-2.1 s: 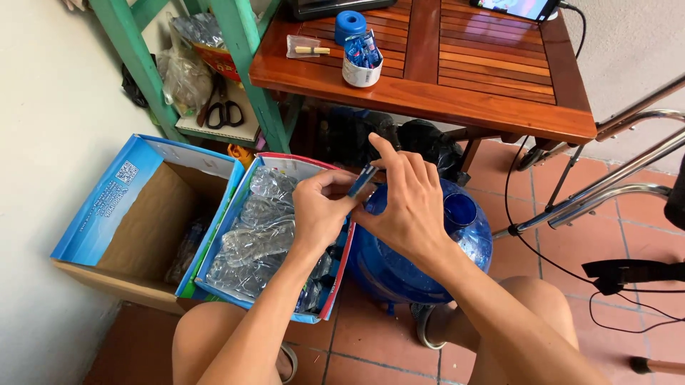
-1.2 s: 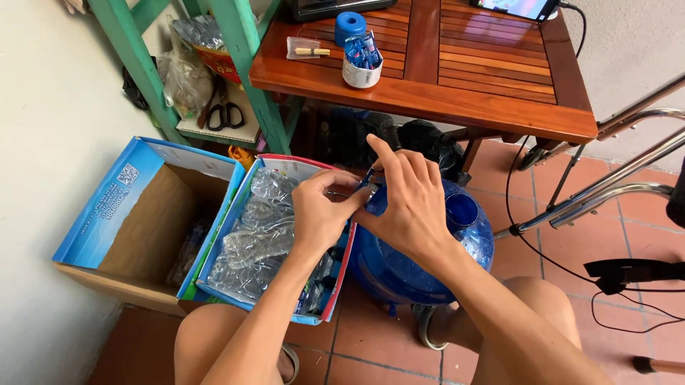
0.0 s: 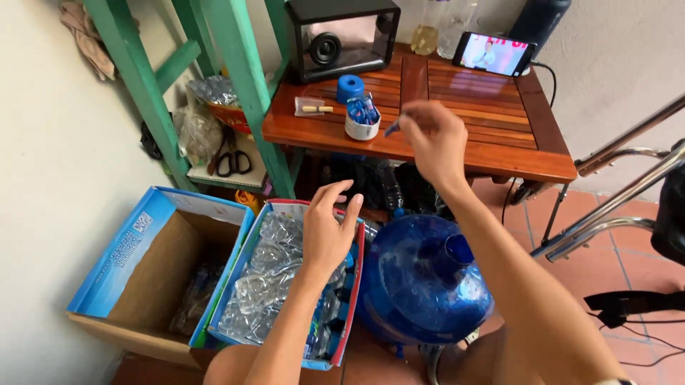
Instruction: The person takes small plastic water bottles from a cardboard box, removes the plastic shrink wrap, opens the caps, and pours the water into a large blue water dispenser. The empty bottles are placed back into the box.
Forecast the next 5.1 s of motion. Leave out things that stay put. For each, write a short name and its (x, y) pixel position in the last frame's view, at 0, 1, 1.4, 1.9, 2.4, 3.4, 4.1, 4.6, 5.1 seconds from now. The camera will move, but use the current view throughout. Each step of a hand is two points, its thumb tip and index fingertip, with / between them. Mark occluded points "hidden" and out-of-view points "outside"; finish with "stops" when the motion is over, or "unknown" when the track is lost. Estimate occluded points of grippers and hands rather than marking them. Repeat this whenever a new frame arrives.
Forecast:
clear plastic water bottle with blue cap: (273, 286) (273, 286) (332, 245) (385, 196) (547, 191) (596, 235) (524, 232) (553, 243) (524, 251)
left hand: (359, 195)/(352, 182) (327, 300)/(330, 241) (357, 249)/(345, 206) (391, 205)/(350, 164) (565, 152)/(569, 114) (605, 215)/(606, 181) (361, 205)/(369, 207) (300, 203)/(319, 213) (301, 202)/(317, 212)
right hand: (404, 117)/(403, 104) (399, 167)/(401, 151) (410, 202)/(410, 192) (371, 241)/(378, 206) (450, 233)/(446, 196) (494, 261)/(499, 235) (490, 262)/(501, 237) (531, 264)/(546, 236) (529, 276)/(528, 240)

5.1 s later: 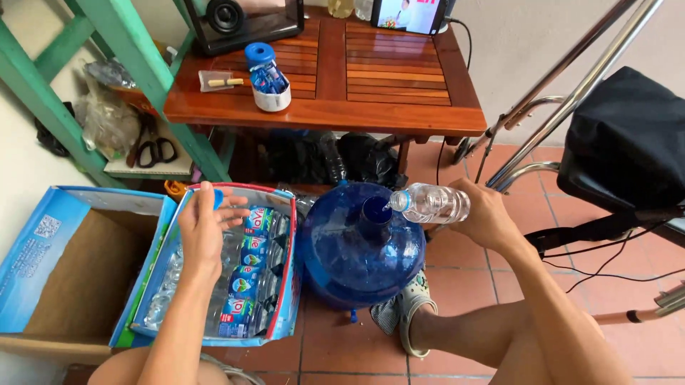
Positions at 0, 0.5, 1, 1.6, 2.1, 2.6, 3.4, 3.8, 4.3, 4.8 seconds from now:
clear plastic water bottle with blue cap: (433, 203) (433, 201) (433, 198) (433, 196) (432, 196) (433, 194) (435, 191) (437, 186) (403, 182) (399, 179)
left hand: (205, 182)/(230, 191) (204, 185)/(230, 192) (206, 184)/(230, 192) (206, 184)/(231, 192) (207, 187)/(231, 194) (207, 187)/(232, 193) (208, 184)/(232, 191) (209, 186)/(233, 192) (216, 186)/(238, 193) (226, 181)/(246, 190)
right hand: (450, 227)/(447, 194) (455, 217)/(455, 186) (460, 212)/(457, 179) (464, 210)/(459, 176) (465, 200)/(457, 174) (470, 201)/(456, 170) (468, 205)/(465, 168) (473, 191)/(468, 158) (442, 169)/(409, 141) (402, 160)/(395, 161)

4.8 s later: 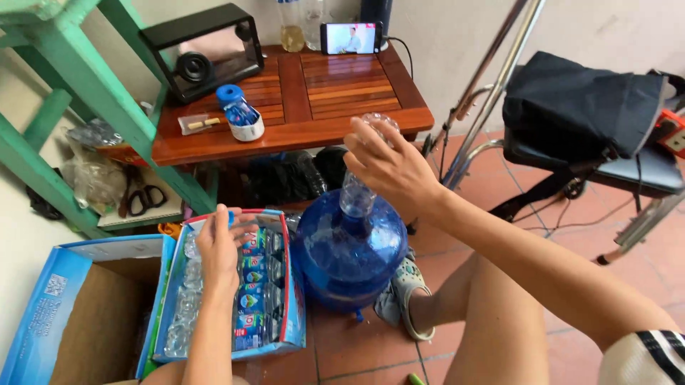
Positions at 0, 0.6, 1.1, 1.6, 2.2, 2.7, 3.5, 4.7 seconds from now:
clear plastic water bottle with blue cap: (365, 171) (367, 170) (402, 184) (297, 194) (269, 204) (269, 203) (261, 208) (224, 216)
left hand: (220, 205)/(239, 212) (214, 204)/(237, 211) (199, 210)/(237, 215) (203, 196)/(217, 187) (201, 199)/(210, 182) (202, 201)/(205, 205) (193, 205)/(196, 226) (146, 207)/(152, 198)
right hand: (364, 155)/(358, 157) (381, 157)/(361, 158) (437, 192)/(427, 164) (329, 222)/(326, 184) (304, 225)/(300, 184) (303, 213)/(305, 183) (298, 209)/(296, 190) (265, 193)/(266, 217)

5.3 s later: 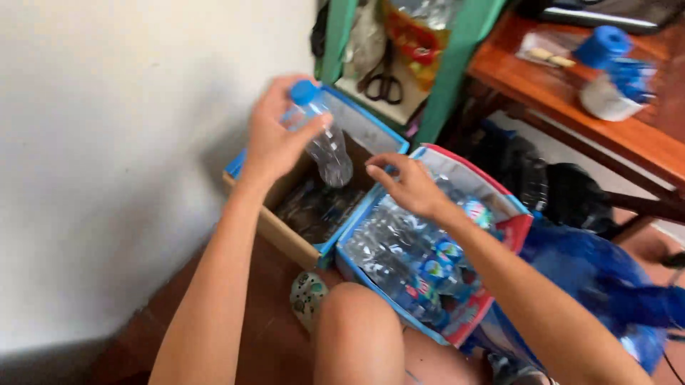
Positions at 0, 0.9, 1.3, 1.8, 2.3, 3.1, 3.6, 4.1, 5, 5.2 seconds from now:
clear plastic water bottle with blue cap: (323, 136) hidden hidden hidden (342, 138) outside (551, 229) outside stops
blue LaVie shrink-wrap label: hidden hidden hidden hidden (356, 137) (523, 162) (537, 124) (595, 164) (670, 186) (622, 194)
left hand: (329, 116)/(315, 86) (333, 197)/(343, 189) (341, 204)/(347, 192) (336, 211)/(353, 183) (349, 152)/(358, 108) (536, 173)/(500, 149) (538, 148)/(522, 135) (593, 184)/(573, 145) (600, 196)/(583, 224) (612, 201)/(604, 196)
right hand: (370, 168)/(367, 166) (364, 176)/(379, 179) (360, 176)/(378, 180) (364, 176)/(382, 183) (373, 168)/(373, 143) (538, 253)/(555, 226) (475, 250)/(505, 238) (640, 200)/(591, 181) (683, 210)/(676, 195) (639, 220)/(649, 203)

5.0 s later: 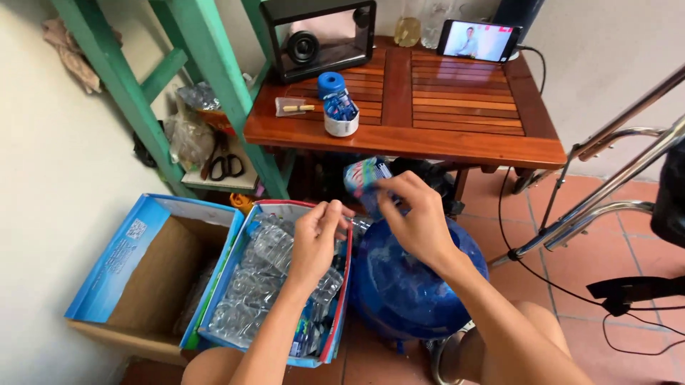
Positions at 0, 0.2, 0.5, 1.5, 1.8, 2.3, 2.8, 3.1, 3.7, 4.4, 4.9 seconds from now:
blue LaVie shrink-wrap label: (366, 178) (345, 196) (348, 193) (346, 197) (342, 198) (327, 204) (361, 215) (350, 213) (336, 186) (335, 189) (343, 193)
left hand: (339, 202)/(348, 224) (340, 204)/(348, 199) (343, 212)/(341, 200) (350, 219)/(337, 200) (345, 218)/(333, 200) (283, 200)/(304, 200) (327, 202)/(317, 202) (337, 207)/(339, 189) (354, 223)/(350, 204) (351, 216)/(350, 207) (350, 215)/(346, 206)
right hand: (381, 189)/(374, 181) (363, 208)/(355, 197) (350, 231)/(339, 198) (360, 217)/(365, 201) (361, 219)/(355, 212) (355, 228)/(350, 222) (372, 203)/(367, 199) (364, 209)/(360, 206) (360, 217)/(354, 214) (360, 215)/(361, 210) (362, 212)/(357, 206)

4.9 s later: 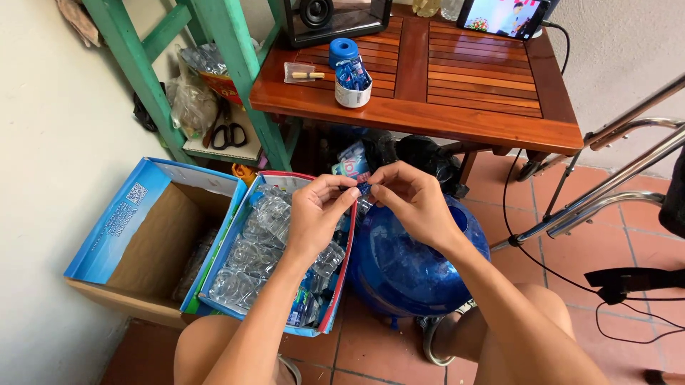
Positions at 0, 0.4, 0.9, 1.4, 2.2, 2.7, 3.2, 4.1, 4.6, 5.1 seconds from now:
blue LaVie shrink-wrap label: (353, 167) (352, 166) (358, 185) (359, 185) (349, 174) (342, 169) (348, 181) (340, 181) (341, 182) (338, 177)
left hand: (359, 190)/(356, 180) (359, 192)/(356, 182) (367, 197)/(360, 182) (365, 192)/(360, 188) (361, 189)/(339, 163) (364, 193)/(343, 166) (362, 185)/(337, 168) (357, 183)/(332, 169) (367, 193)/(336, 165) (355, 187)/(330, 159)
right hand: (372, 187)/(367, 180) (367, 192)/(360, 183) (369, 192)/(364, 188) (369, 186)/(367, 185) (368, 189)/(364, 180) (370, 189)/(371, 176) (352, 207)/(368, 162) (353, 210)/(368, 160) (357, 211)/(368, 159) (374, 187)/(366, 175)

